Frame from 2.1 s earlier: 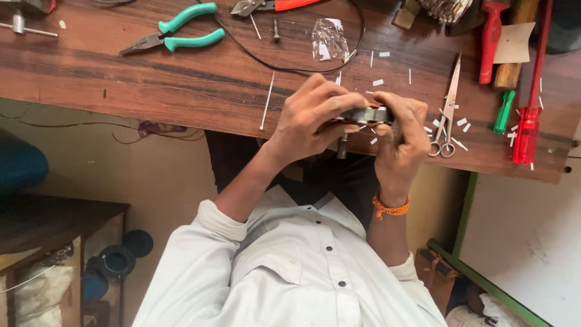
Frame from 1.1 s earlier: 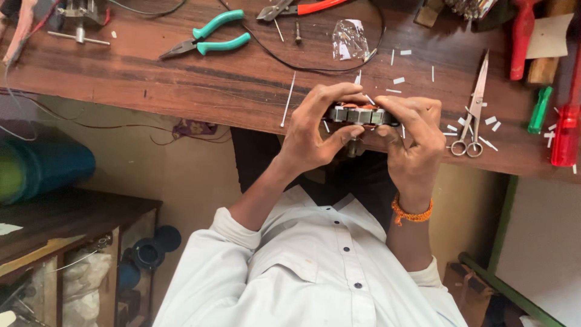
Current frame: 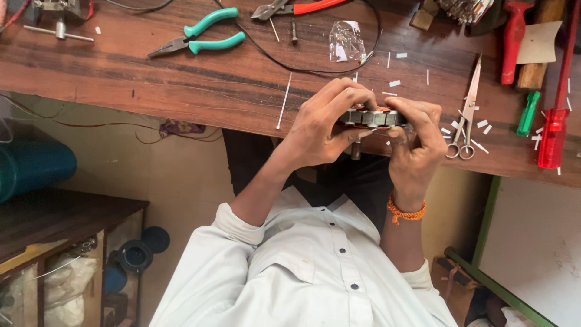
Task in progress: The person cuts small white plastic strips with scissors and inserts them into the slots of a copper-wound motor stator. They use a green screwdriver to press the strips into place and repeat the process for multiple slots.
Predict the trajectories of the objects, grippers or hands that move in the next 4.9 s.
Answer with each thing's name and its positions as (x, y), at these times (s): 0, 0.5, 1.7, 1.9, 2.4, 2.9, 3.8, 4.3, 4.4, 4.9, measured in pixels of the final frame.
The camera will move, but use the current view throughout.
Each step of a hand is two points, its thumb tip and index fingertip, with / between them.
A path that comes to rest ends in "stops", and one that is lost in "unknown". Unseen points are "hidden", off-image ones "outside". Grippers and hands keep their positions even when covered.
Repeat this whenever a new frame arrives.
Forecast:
copper-wound motor stator: (368, 118) (369, 112) (373, 129) (372, 126) (375, 107) (376, 103) (368, 99) (360, 121) stops
left hand: (367, 133)/(371, 103) (362, 130)/(370, 99) (391, 152)/(382, 123) (388, 149)/(379, 119) (373, 126)/(377, 93) (376, 120)/(379, 84) (368, 116)/(375, 82) (355, 126)/(365, 110) (358, 127)/(370, 112) (362, 144)/(358, 116)
right hand: (386, 128)/(394, 100) (387, 123)/(394, 94) (392, 143)/(399, 118) (392, 141)/(400, 112) (397, 116)/(406, 89) (400, 114)/(405, 84) (387, 109)/(397, 81) (364, 130)/(378, 103) (368, 132)/(379, 103) (372, 143)/(383, 114)

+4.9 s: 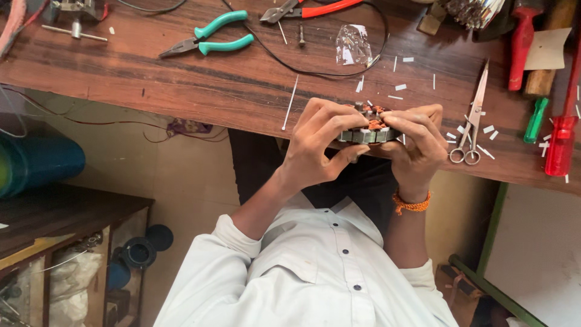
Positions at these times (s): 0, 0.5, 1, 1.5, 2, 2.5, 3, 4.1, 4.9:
copper-wound motor stator: (366, 128) (369, 119) (373, 111) (376, 106) (378, 103) (371, 104) (360, 106) stops
left hand: (366, 147)/(362, 119) (364, 137)/(367, 107) (376, 129)/(372, 97) (387, 124)/(379, 92) (374, 122)/(379, 89) (366, 123)/(373, 87) (350, 119)/(348, 89) (359, 209)/(359, 198) (362, 205)/(367, 195)
right hand: (376, 147)/(388, 117) (385, 133)/(397, 103) (395, 123)/(402, 92) (398, 116)/(404, 87) (405, 120)/(404, 87) (444, 131)/(443, 117) (533, 193)/(532, 185) (488, 192)/(493, 195) (368, 201)/(365, 199)

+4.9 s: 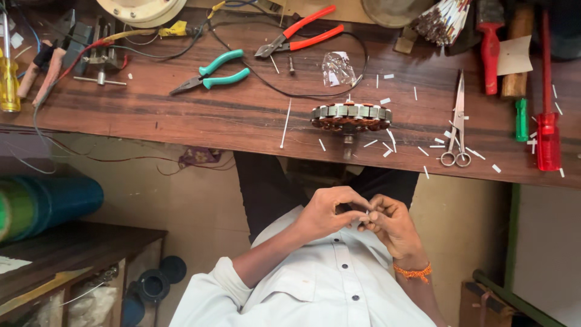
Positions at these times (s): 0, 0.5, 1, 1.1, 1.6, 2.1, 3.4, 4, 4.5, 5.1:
copper-wound motor stator: (350, 116) (350, 116) (350, 116) (350, 116) (350, 116) (361, 122) (371, 112) (374, 109) stops
small white plastic strip: (368, 213) (358, 217) (351, 203) (351, 203) (428, 172) (388, 123) (394, 108) (405, 105) (398, 106) (394, 107)
left hand: (364, 215)/(368, 205) (351, 222)/(354, 214) (347, 205)/(347, 199) (347, 204)/(346, 199) (349, 172)/(346, 165) (374, 136)/(372, 107) (385, 118)/(383, 90) (395, 116)/(391, 87) stops
right hand: (373, 213)/(369, 212) (360, 219)/(356, 219) (356, 202)/(349, 199) (358, 204)/(349, 200) (433, 177)/(434, 173) (389, 122)/(398, 119) (402, 112)/(402, 108) (411, 105)/(412, 102) (407, 107)/(399, 105) (404, 117)/(397, 108)

